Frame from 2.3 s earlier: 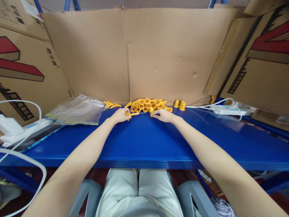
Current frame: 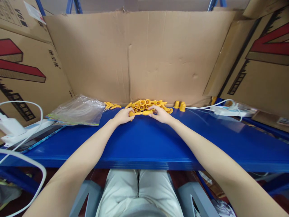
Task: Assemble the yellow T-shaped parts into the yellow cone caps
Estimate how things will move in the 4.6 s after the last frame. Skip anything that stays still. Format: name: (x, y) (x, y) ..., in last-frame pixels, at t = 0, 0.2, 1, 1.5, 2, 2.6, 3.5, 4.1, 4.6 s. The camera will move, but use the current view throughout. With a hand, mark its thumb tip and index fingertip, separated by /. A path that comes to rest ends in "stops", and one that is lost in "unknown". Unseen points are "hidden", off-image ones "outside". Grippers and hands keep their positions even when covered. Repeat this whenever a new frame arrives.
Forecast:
left hand: (133, 117)/(134, 114) (133, 117)/(134, 112) (133, 116)/(134, 113) (133, 115)/(134, 112) (134, 115)/(135, 112) (136, 115)/(135, 112) (137, 116)/(135, 112) (139, 115)/(135, 114) (140, 115)/(136, 114)
right hand: (149, 114)/(147, 111) (149, 113)/(148, 109) (149, 112)/(148, 110) (148, 113)/(150, 111) (150, 104)/(153, 114) (150, 114)/(147, 106) (148, 108)/(152, 116) (146, 116)/(147, 108) (146, 115)/(145, 111)

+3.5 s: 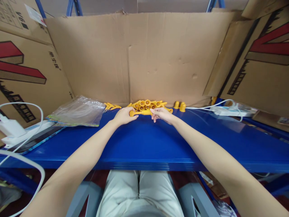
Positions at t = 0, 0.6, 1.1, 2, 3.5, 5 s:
yellow cone cap: (147, 112) (147, 111) (149, 112) (149, 112) (153, 102) (153, 102)
left hand: (137, 116)/(135, 113) (139, 116)/(135, 115) (140, 116)/(136, 115) (141, 118)/(138, 108) (140, 120)/(139, 121) (116, 113)/(111, 111)
right hand: (148, 109)/(152, 116) (146, 116)/(147, 109) (146, 115)/(145, 112) (145, 112)/(148, 113) (170, 97)/(171, 91) (177, 111)/(178, 110)

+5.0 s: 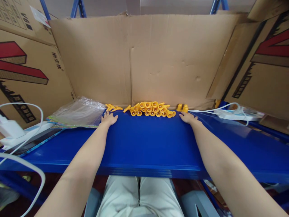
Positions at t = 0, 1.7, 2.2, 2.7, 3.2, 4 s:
yellow T-shaped corkscrew part: (117, 108) (117, 108) (114, 110) (122, 114) (130, 119) (134, 117)
yellow cone cap: (185, 109) (185, 109) (186, 110) (185, 101) (158, 110) (154, 116)
left hand: (117, 115)/(112, 113) (116, 114)/(115, 114) (121, 114)/(121, 117) unknown

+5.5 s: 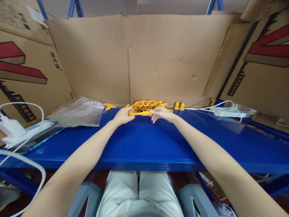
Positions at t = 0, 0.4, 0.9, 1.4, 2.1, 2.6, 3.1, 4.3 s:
yellow T-shaped corkscrew part: (135, 114) (135, 113) (135, 113) (135, 113) (135, 113) (135, 113) (135, 114) (148, 94)
yellow cone cap: (146, 113) (146, 113) (146, 112) (146, 112) (146, 112) (146, 113) (145, 112) (154, 98)
right hand: (148, 110)/(152, 116) (148, 107)/(151, 115) (147, 115)/(148, 110) (146, 114)/(149, 114) (147, 117)/(147, 113) (148, 118)/(150, 111) (147, 117)/(149, 112) (153, 101)/(151, 95)

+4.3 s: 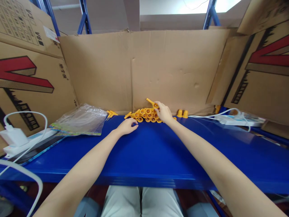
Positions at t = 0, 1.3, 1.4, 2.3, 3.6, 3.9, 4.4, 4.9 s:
yellow T-shaped corkscrew part: (113, 114) (113, 114) (113, 114) (113, 114) (114, 119) (120, 121) (129, 124) (135, 124)
yellow cone cap: (185, 114) (185, 114) (185, 114) (185, 114) (188, 117) (190, 110) (165, 110) (154, 122)
left hand: (137, 126)/(138, 126) (138, 127)/(138, 129) (138, 127)/(139, 129) (116, 121)/(111, 119) (125, 121)/(124, 122) (118, 122)/(121, 118) (126, 125)/(126, 125) (132, 127)/(132, 125)
right hand: (156, 109)/(153, 103) (181, 116)/(182, 112) (180, 116)/(182, 113) (180, 117)/(182, 116) (183, 119)/(183, 118) (187, 112)/(187, 110) (166, 112)/(165, 108) (155, 124)/(152, 121)

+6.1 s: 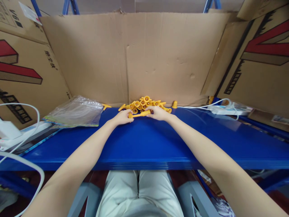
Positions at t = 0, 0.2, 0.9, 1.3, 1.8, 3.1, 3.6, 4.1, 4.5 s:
right hand: (147, 116)/(144, 112) (147, 116)/(144, 110) (146, 110)/(150, 114) (146, 107)/(148, 113) (146, 105)/(149, 115) (145, 105)/(149, 114) (146, 113)/(146, 109) (145, 106)/(148, 114) (145, 105)/(148, 114)

